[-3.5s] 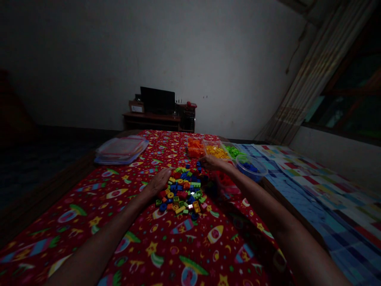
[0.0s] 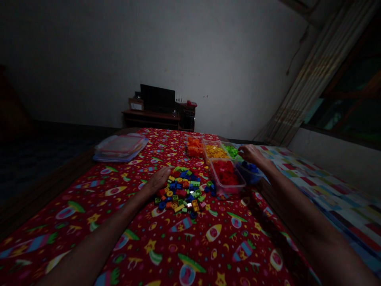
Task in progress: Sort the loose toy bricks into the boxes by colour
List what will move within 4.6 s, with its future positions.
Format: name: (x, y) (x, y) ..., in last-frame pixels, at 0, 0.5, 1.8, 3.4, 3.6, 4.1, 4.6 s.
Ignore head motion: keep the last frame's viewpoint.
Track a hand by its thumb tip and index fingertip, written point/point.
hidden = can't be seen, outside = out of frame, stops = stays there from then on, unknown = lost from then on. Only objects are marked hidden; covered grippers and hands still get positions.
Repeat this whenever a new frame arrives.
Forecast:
small bunch of blue bricks: (211, 189) (211, 189) hidden hidden hidden (202, 176) (204, 187)

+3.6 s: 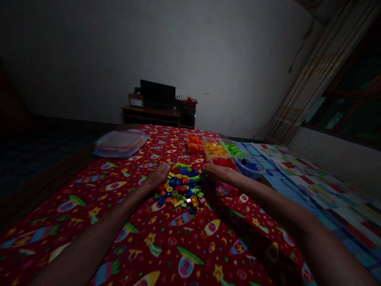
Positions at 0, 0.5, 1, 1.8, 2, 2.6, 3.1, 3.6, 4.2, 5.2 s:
small bunch of blue bricks: hidden (202, 173) (203, 183) hidden hidden hidden (215, 178) (232, 164) (247, 151) hidden

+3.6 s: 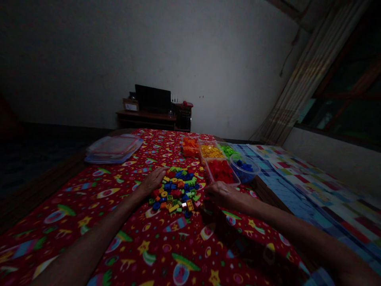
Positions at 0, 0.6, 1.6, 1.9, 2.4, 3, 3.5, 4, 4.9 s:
small bunch of blue bricks: (227, 166) (242, 153) hidden hidden hidden hidden hidden hidden hidden
yellow toy brick: hidden hidden hidden (186, 169) (200, 155) (202, 146) hidden hidden hidden
yellow toy brick: hidden hidden hidden hidden hidden hidden (175, 167) (167, 171) (206, 148)
left hand: (165, 171)/(170, 169) (166, 171)/(170, 169) (159, 166)/(167, 167) (161, 166)/(169, 169) (162, 167)/(169, 168) (162, 167)/(169, 169) (162, 167)/(169, 169) (159, 166)/(166, 167) (159, 166)/(166, 168)
right hand: (212, 195)/(210, 200) (244, 154)/(238, 156) (184, 166)/(183, 169) (187, 169)/(188, 171) (200, 156)/(201, 159) (204, 144)/(202, 148) (176, 170)/(173, 170) (172, 175)/(164, 173) (207, 149)/(206, 150)

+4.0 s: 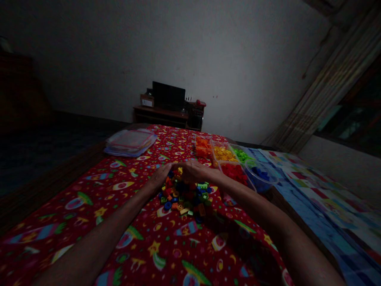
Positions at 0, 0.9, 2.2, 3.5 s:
yellow toy brick: (180, 170) (221, 150) hidden hidden
left hand: (173, 164)/(179, 165) (173, 164)/(179, 167) (176, 169)/(176, 170) (181, 162)/(174, 158)
right hand: (185, 174)/(177, 171) (222, 151)/(220, 151) unknown

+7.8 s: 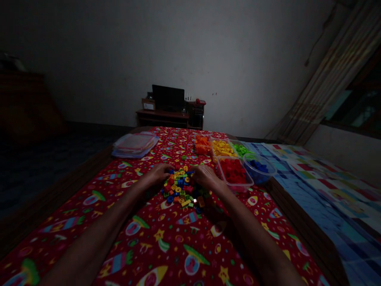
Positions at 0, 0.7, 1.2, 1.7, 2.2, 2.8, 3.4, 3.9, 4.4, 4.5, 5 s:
pile of mixed toy bricks: (185, 188) (185, 188) (185, 188) (185, 188) (185, 188) (185, 188) (185, 188) (185, 188) (185, 188) (185, 188) (184, 181)
handful of blue bricks: (171, 172) (175, 167) (176, 165) (176, 163) (179, 162) (181, 160) (185, 161) (197, 159) (254, 150) hidden hidden
blue toy brick: (190, 173) hidden hidden hidden hidden (195, 159) (189, 158) hidden hidden hidden hidden
left hand: (169, 174)/(175, 172) (176, 170)/(180, 166) (188, 175)/(192, 173) (182, 166)/(182, 164) (186, 172)/(188, 174) (190, 162)/(187, 163) (187, 152)/(188, 157) (182, 148)/(185, 150) (184, 152)/(187, 149) (192, 157)/(196, 155) (209, 206)/(210, 205)
right hand: (194, 177)/(189, 172) (195, 175)/(193, 176) (202, 164)/(196, 158) (197, 168)/(195, 169) (196, 171)/(192, 172) (196, 160)/(191, 160) (190, 154)/(192, 160) (191, 160)/(190, 159) (251, 151)/(250, 149) (251, 152)/(251, 148) (210, 171)/(204, 171)

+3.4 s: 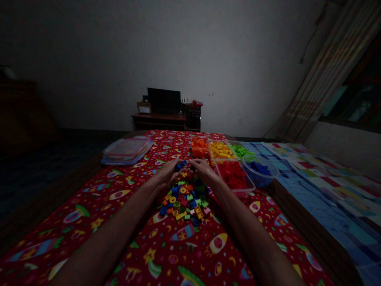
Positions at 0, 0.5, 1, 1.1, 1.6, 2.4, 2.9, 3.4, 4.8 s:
pile of mixed toy bricks: (185, 199) (185, 199) (185, 199) (185, 199) (179, 190) (181, 195) stops
handful of blue bricks: (180, 166) (193, 164) (255, 151) hidden hidden hidden hidden hidden hidden
few blue toy bricks: hidden hidden hidden hidden hidden (199, 176) (197, 179) (185, 172) hidden
left hand: (182, 157)/(183, 162) (177, 153)/(181, 155) (179, 157)/(182, 153) (188, 162)/(192, 160) (208, 216)/(209, 215) (174, 173)/(178, 172) (181, 179)/(183, 173) (184, 173)/(184, 167) (171, 186)/(176, 188)
right hand: (186, 158)/(188, 165) (187, 165)/(186, 164) (252, 152)/(250, 150) (251, 153)/(251, 149) (207, 176)/(202, 176) (202, 171)/(199, 174) (200, 178)/(196, 176) (186, 179)/(187, 176) unknown

